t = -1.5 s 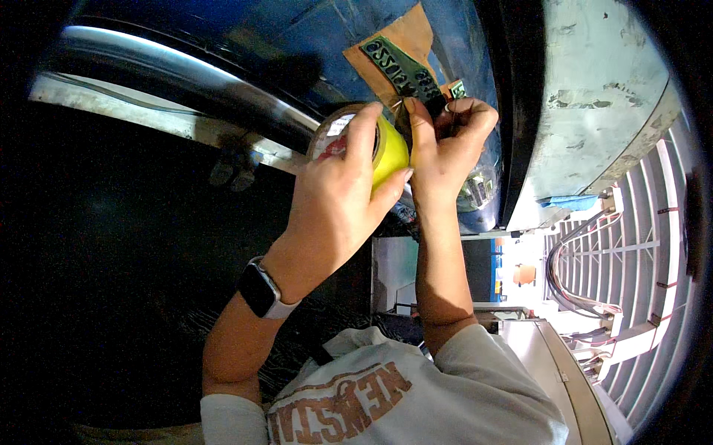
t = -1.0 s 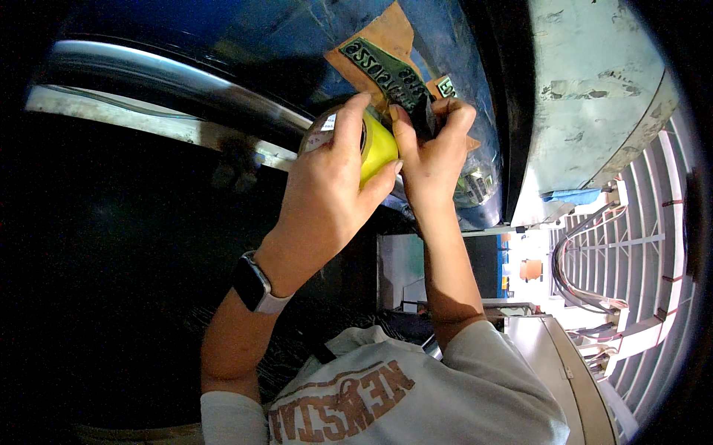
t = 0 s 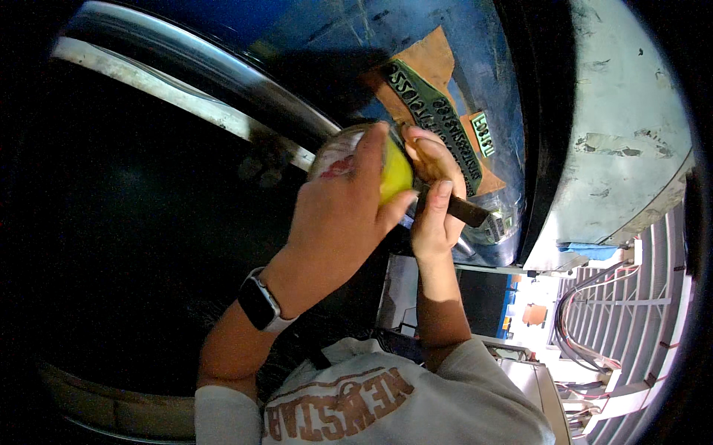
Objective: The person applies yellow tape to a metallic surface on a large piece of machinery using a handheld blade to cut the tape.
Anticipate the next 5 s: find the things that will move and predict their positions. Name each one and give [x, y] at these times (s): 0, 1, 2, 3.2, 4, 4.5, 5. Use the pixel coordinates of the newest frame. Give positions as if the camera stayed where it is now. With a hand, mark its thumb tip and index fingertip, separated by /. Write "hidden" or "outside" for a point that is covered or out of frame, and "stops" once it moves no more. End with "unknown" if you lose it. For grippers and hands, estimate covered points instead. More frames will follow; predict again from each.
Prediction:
yellow tape roll: [368, 167] [354, 148] [347, 148] [301, 214] [314, 201] [267, 298] [312, 260]
flat metal cutter blade: [462, 209] [412, 188] [422, 150] hidden [438, 164] [428, 161] [422, 154]
left hand: [396, 196]/[375, 127] [375, 165]/[353, 120] [362, 161]/[343, 122] [312, 197]/[299, 184] [291, 213]/[286, 192] [298, 230]/[317, 193] [417, 139]/[409, 158]
right hand: [448, 180]/[417, 141] [394, 162]/[379, 130] [408, 157]/[401, 137] [356, 154]/[347, 137] [433, 188]/[431, 184] [431, 184]/[449, 162] [418, 178]/[441, 176]

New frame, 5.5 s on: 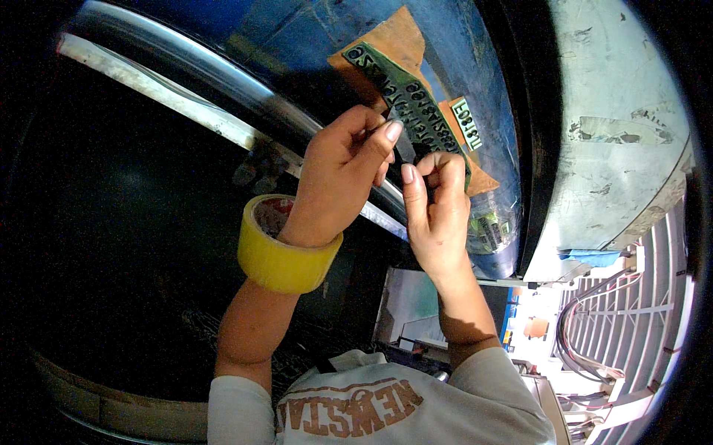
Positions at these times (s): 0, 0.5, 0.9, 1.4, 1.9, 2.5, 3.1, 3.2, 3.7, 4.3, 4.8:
yellow tape roll: [289, 250] [289, 250] [290, 250] [291, 250] [294, 253] [297, 254] [302, 254] [302, 255] [306, 255] [303, 256] [288, 272]
flat metal cutter blade: [404, 146] [404, 148] [406, 149] [406, 150] [408, 156] [408, 159] [413, 166] [413, 168] [418, 173] [412, 179] [411, 169]
left hand: [397, 127]/[389, 148] [399, 127]/[390, 149] [401, 128]/[390, 152] [401, 131]/[392, 149] [402, 138]/[395, 152] [404, 140]/[397, 150] [407, 148]/[404, 161] [408, 150]/[404, 164] [414, 153]/[406, 167] [413, 157]/[401, 166] [388, 174]/[376, 171]
right hand: [401, 171]/[426, 169] [401, 171]/[423, 169] [406, 171]/[426, 171] [407, 173]/[427, 174] [410, 177]/[424, 183] [409, 181]/[426, 181] [414, 186]/[431, 188] [415, 187]/[432, 189] [419, 189]/[435, 190] [410, 193]/[418, 198] [412, 190]/[411, 198]

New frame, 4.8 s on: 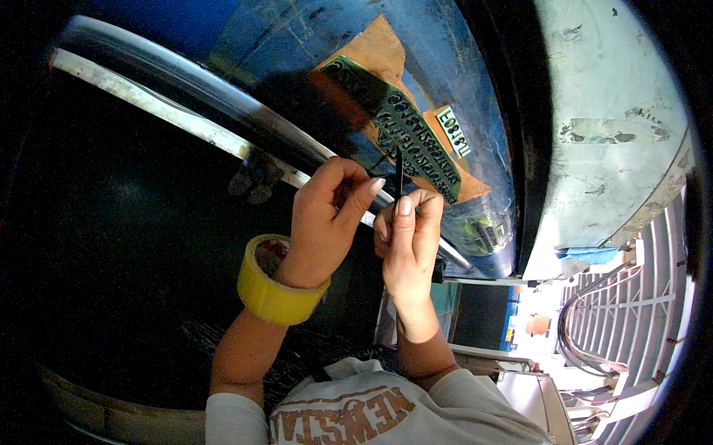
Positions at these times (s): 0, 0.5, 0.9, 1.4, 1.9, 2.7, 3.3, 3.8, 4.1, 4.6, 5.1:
yellow tape roll: [281, 285] [280, 286] [243, 297] [178, 340] hidden [104, 112] [169, 94] [183, 90] [183, 94] [178, 97] [180, 102]
flat metal cutter blade: [399, 178] [398, 181] [387, 183] [401, 247] [331, 181] [343, 151] [346, 146] [339, 145] [336, 148] [335, 147] [344, 150]
left hand: [376, 185]/[364, 182] [364, 177]/[358, 169] [321, 189]/[333, 180] [330, 253]/[340, 247] [236, 161]/[197, 155] [232, 153]/[234, 135] [271, 151]/[301, 135] [277, 146]/[303, 129] stops
right hand: [401, 199]/[400, 208] [407, 197]/[398, 206] [391, 207]/[380, 199] [384, 264]/[370, 260] [316, 198]/[314, 189] [323, 164]/[330, 166] [324, 162]/[334, 163] [315, 168]/[331, 163] [311, 170]/[331, 162] [311, 177]/[337, 164] [324, 185]/[348, 171]

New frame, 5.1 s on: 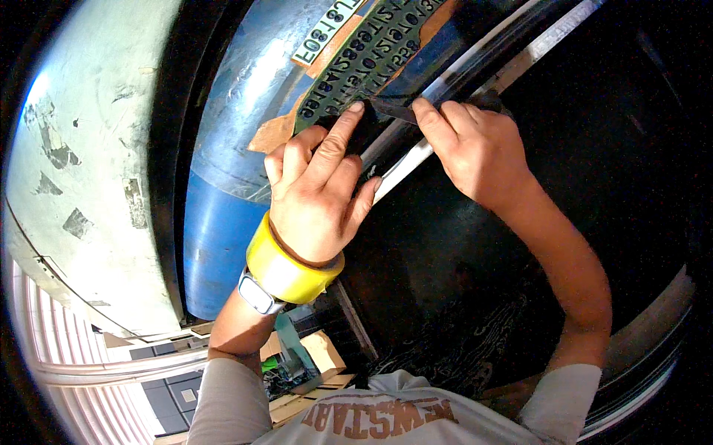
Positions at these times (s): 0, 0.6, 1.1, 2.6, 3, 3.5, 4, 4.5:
yellow tape roll: [293, 266] [292, 268] [292, 272] [315, 249] stops
flat metal cutter blade: [394, 109] [396, 103] [429, 102] [444, 86] [445, 86] [445, 87] [440, 96] [428, 95]
left hand: [367, 185]/[354, 168] [365, 181]/[354, 167] [368, 185]/[359, 165] [398, 188]/[400, 141] stops
right hand: [430, 134]/[420, 105] [439, 124]/[425, 97] [463, 122]/[456, 100] [386, 98]/[399, 91] [384, 97]/[398, 93] [387, 97]/[398, 95] [392, 98]/[400, 105] [438, 111]/[439, 98]

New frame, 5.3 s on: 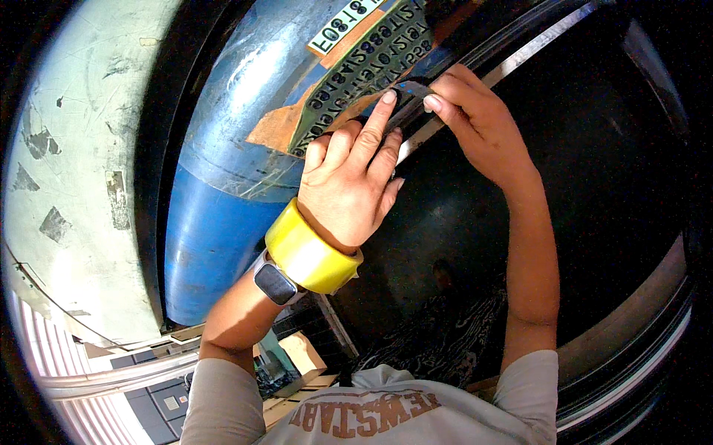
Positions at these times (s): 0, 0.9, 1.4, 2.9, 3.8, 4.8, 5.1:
yellow tape roll: [312, 250] [313, 250] [313, 250] [315, 254] [315, 251] [325, 285] [337, 273]
flat metal cutter blade: [416, 90] [427, 81] [424, 81] [397, 95] [411, 116] [473, 147] [502, 182]
small scrap of clear tape: hidden hidden hidden hidden hidden [435, 142] [475, 168]
left hand: [393, 186]/[398, 135] [391, 185]/[398, 135] [393, 185]/[396, 140] [397, 190]/[400, 145] [395, 193]/[399, 155] [386, 218]/[370, 215] [378, 188]/[380, 174]
right hand: [433, 99]/[433, 96] [393, 101]/[403, 92] [388, 95]/[397, 97] [368, 95]/[381, 89] [377, 116]/[381, 106] [444, 150]/[456, 147] [477, 175]/[489, 166]

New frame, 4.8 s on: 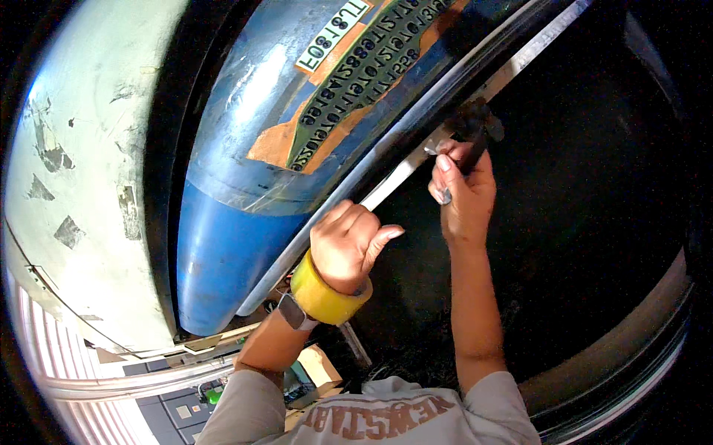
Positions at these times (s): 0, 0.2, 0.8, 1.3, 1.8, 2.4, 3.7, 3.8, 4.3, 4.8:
yellow tape roll: [329, 295] [339, 283] [348, 267] [343, 271] [354, 290] [374, 288] [488, 307] [533, 295] [590, 306] [565, 296]
flat metal cutter blade: [472, 154] [506, 187] [541, 193] [550, 185] [546, 147] [520, 12] [506, 167] [524, 163] [573, 123] [565, 125]
small scrap of clear tape: [435, 150] [478, 175] [514, 186] [523, 181] [508, 148] hidden [489, 187] [490, 181] [506, 202] [490, 186]
left hand: [388, 229]/[372, 226] [379, 199]/[379, 185] [391, 177]/[372, 144] [378, 187]/[358, 161] [380, 202]/[386, 183] [414, 190]/[398, 202] [471, 196]/[482, 193] [488, 181]/[503, 185] [523, 199]/[529, 197] [506, 195]/[528, 217]
right hand: [443, 159]/[455, 154] [480, 181]/[492, 171] [519, 192]/[527, 187] [527, 186]/[535, 174] [518, 149]/[527, 136] [495, 5]/[520, 4] [504, 193]/[506, 218] [520, 183]/[521, 205] [567, 163]/[526, 154] [568, 175]/[553, 172]

